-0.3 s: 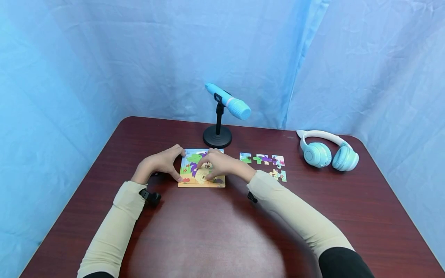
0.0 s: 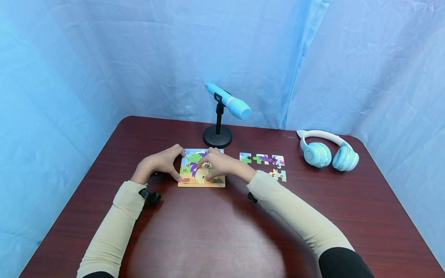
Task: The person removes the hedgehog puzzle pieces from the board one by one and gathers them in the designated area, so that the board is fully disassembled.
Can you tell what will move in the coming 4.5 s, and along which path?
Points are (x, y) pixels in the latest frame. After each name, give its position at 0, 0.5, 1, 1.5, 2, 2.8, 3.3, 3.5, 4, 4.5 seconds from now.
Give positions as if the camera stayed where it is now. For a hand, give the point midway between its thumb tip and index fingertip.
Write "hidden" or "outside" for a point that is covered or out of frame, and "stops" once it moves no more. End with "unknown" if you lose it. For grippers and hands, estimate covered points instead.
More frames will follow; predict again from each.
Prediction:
cream hedgehog-face puzzle piece: (204, 167) (204, 167) (203, 167) (203, 168) (203, 168) (228, 169) (248, 174) (254, 175) (261, 176) (264, 175)
right hand: (205, 174) (205, 175) (205, 172) (208, 169) (208, 167) (233, 168) (254, 173) (259, 174) (267, 175) (269, 175)

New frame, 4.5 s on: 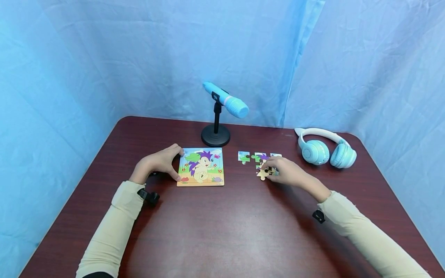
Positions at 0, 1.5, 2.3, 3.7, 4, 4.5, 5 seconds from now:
right hand: (267, 173) (251, 173) (201, 168) (193, 166) (193, 166) (193, 165) (196, 165)

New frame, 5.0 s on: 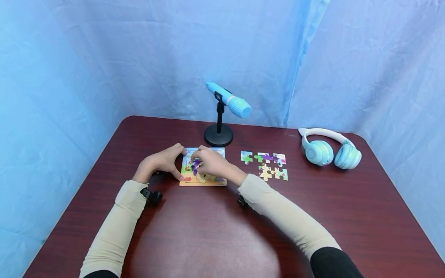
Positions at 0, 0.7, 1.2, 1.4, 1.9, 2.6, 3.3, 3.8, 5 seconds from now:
puzzle edge piece with purple spikes and grass: (193, 164) (226, 163) (240, 167) (243, 168) (247, 170) stops
right hand: (199, 165) (228, 163) (244, 168) (247, 169) (251, 171) (252, 172) (250, 171) (235, 171) (217, 180)

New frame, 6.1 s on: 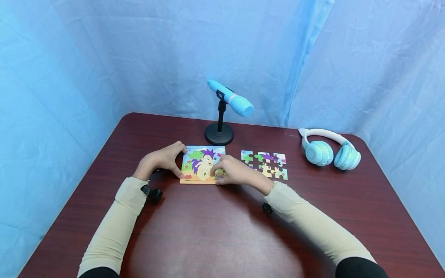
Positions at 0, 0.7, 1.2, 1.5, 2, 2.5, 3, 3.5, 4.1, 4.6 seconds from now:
orange-green corner puzzle piece with lilac rock: (219, 175) (219, 175) (219, 175) (219, 174) (221, 174) (237, 173) (262, 175) (278, 183) (280, 191) (283, 191)
right hand: (216, 179) (217, 179) (217, 179) (218, 178) (220, 176) (237, 175) (262, 175) (279, 183) (280, 191) (283, 190)

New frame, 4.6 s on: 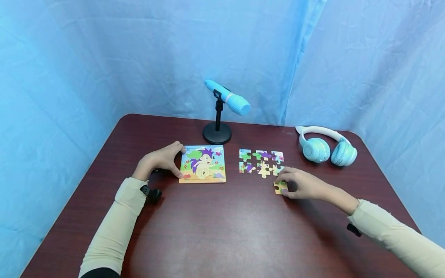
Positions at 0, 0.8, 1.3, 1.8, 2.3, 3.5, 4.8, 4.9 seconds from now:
right hand: (281, 187) (282, 187) (273, 182) (235, 174) (209, 175) (202, 176) stops

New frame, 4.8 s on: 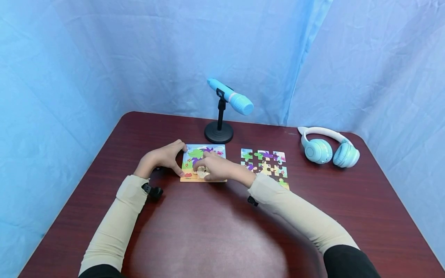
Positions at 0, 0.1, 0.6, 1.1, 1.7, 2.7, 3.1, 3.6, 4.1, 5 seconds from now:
orange hedgehog-feet puzzle piece: (202, 175) (202, 174) (203, 174) (207, 175) (235, 173) (260, 185) (264, 186) (266, 186) (266, 186) hidden
right hand: (202, 175) (202, 175) (203, 175) (209, 176) (236, 173) (261, 184) (265, 186) (266, 186) (267, 186) (246, 181)

